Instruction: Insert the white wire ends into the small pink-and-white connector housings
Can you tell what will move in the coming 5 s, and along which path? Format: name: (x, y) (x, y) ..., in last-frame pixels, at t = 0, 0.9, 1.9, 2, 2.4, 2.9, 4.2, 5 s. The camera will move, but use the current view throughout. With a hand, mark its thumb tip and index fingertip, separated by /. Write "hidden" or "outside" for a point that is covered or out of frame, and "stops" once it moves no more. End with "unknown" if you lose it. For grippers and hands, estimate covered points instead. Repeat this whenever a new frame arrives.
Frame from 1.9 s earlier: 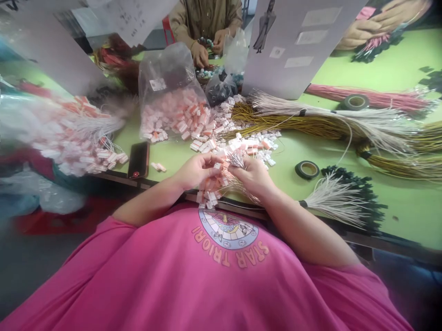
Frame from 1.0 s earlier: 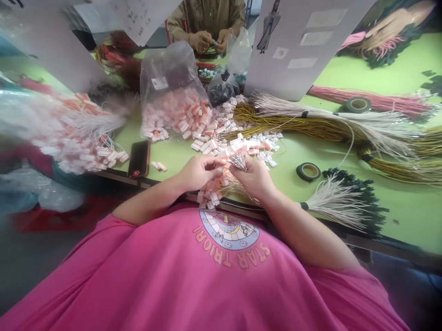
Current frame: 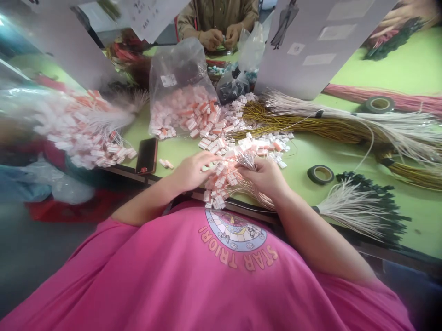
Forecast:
pink-and-white connector housing: (168, 165) (204, 153) (235, 172) (234, 172) (233, 173) (231, 174) hidden hidden
pink-and-white connector housing: hidden hidden (193, 161) (193, 161) (193, 161) (193, 161) (227, 168) (232, 168)
left hand: (214, 169)/(219, 159) (204, 155)/(205, 155) (231, 176)/(235, 169) (231, 176)/(234, 169) (234, 178)/(236, 174) (234, 180)/(236, 175) (229, 171)/(226, 165) (236, 174)/(237, 168)
right hand: (238, 169)/(241, 174) (243, 174)/(246, 176) (241, 176)/(242, 180) (243, 176)/(243, 181) (239, 177)/(239, 180) (239, 179)/(235, 181) (243, 174)/(245, 177) (241, 175)/(238, 178)

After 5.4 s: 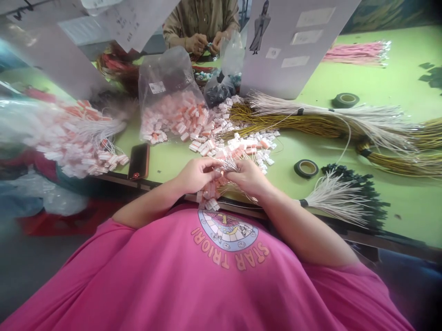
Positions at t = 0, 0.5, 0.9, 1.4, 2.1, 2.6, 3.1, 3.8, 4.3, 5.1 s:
pink-and-white connector housing: hidden hidden hidden hidden hidden (198, 146) (216, 167) (220, 168) hidden hidden
pink-and-white connector housing: hidden hidden hidden hidden hidden hidden (194, 149) (194, 149) (197, 156) (218, 165)
left hand: (221, 174)/(224, 169) (221, 176)/(223, 169) (222, 176)/(224, 169) (221, 175)/(222, 169) (204, 163)/(208, 159) (196, 150)/(202, 146) (219, 171)/(220, 165) (221, 174)/(225, 171) (203, 161)/(206, 156) (219, 171)/(219, 163)
right hand: (228, 175)/(231, 179) (226, 174)/(225, 177) (225, 173)/(226, 178) (226, 173)/(222, 176) (225, 172)/(225, 173) (228, 170)/(236, 175) (228, 171)/(234, 176) (227, 172)/(228, 176) (225, 173)/(224, 173) (228, 172)/(228, 174)

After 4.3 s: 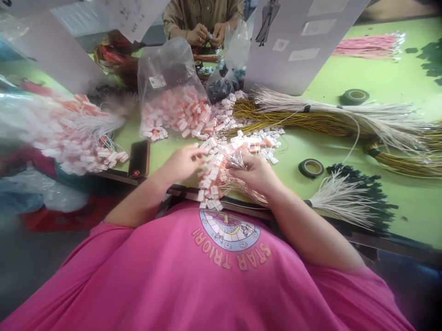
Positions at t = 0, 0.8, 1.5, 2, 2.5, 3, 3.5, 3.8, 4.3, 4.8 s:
pink-and-white connector housing: (200, 154) (222, 164) (220, 169) (221, 168) (222, 169) hidden hidden hidden hidden hidden
pink-and-white connector housing: hidden hidden hidden hidden hidden (204, 148) (207, 149) (214, 156) (225, 167) (224, 168)
left hand: (205, 160)/(208, 154) (222, 170)/(223, 162) (223, 174)/(225, 169) (224, 173)/(225, 165) (224, 176)/(227, 171) (212, 173)/(215, 169) (204, 152)/(204, 148) (216, 162)/(218, 152) (227, 173)/(230, 165) (224, 174)/(229, 166)
right hand: (229, 172)/(227, 172) (231, 171)/(232, 174) (230, 173)/(231, 177) (228, 171)/(227, 173) (227, 173)/(229, 176) (230, 169)/(231, 168) (234, 170)/(236, 174) (234, 169)/(240, 175) stops

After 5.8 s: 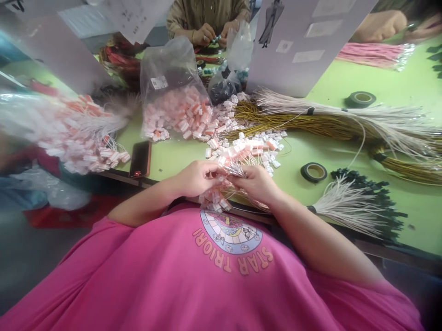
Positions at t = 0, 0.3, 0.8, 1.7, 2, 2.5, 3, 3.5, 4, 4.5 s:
pink-and-white connector housing: hidden (196, 131) (216, 165) (224, 172) hidden hidden hidden hidden hidden hidden
pink-and-white connector housing: hidden hidden hidden hidden hidden (191, 138) (215, 170) (220, 170) (225, 172) (227, 171)
left hand: (223, 180)/(227, 177) (197, 138)/(202, 129) (221, 170)/(224, 161) (225, 177)/(230, 171) (218, 175)/(222, 169) (192, 139)/(187, 141) (216, 172)/(220, 163) (223, 172)/(227, 166) (226, 175)/(229, 171) (227, 175)/(229, 170)
right hand: (230, 177)/(232, 183) (234, 173)/(236, 178) (234, 173)/(241, 178) (230, 173)/(228, 177) (233, 173)/(232, 175) (235, 173)/(237, 179) stops

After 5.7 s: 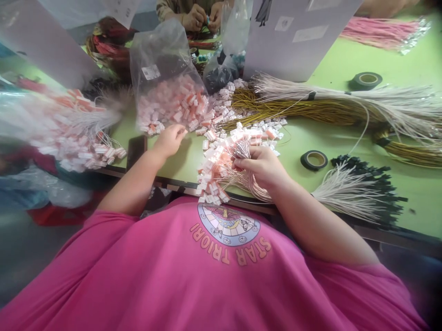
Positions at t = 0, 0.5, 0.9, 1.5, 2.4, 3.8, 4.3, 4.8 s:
pink-and-white connector housing: (183, 132) (212, 161) (218, 164) (220, 164) (226, 164) hidden hidden hidden
pink-and-white connector housing: hidden hidden hidden hidden hidden (185, 114) (219, 152) (223, 157)
left hand: (189, 133)/(187, 133) (218, 171)/(217, 152) (221, 167)/(221, 158) (220, 169)/(223, 163) (225, 170)/(228, 165) (186, 122)/(187, 117) (223, 158)/(228, 148) (230, 164)/(229, 158)
right hand: (233, 163)/(235, 164) (233, 164)/(239, 168) (229, 166)/(232, 171) (230, 166)/(232, 171) (229, 168)/(239, 174) (233, 163)/(238, 169) (234, 163)/(246, 172) (234, 161)/(239, 170)

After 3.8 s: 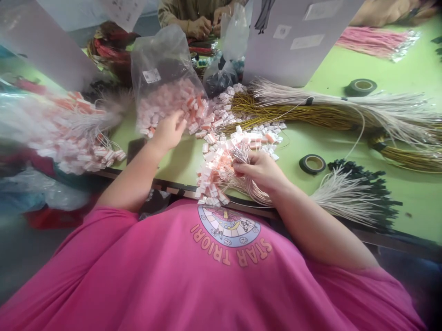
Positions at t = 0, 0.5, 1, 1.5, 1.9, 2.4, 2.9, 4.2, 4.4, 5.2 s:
pink-and-white connector housing: (185, 118) (218, 156) (223, 161) (222, 163) (222, 162) (225, 166) hidden hidden hidden hidden
pink-and-white connector housing: hidden (180, 136) (180, 136) (180, 136) (180, 136) (180, 136) (179, 135) (218, 164) (218, 164) (222, 167)
left hand: (186, 125)/(187, 120) (222, 162)/(228, 152) (229, 168)/(229, 161) (226, 169)/(228, 161) (227, 167)/(228, 161) (229, 172)/(231, 168) (183, 139)/(182, 134) (224, 168)/(222, 160) (224, 170)/(224, 161) (223, 170)/(228, 162)

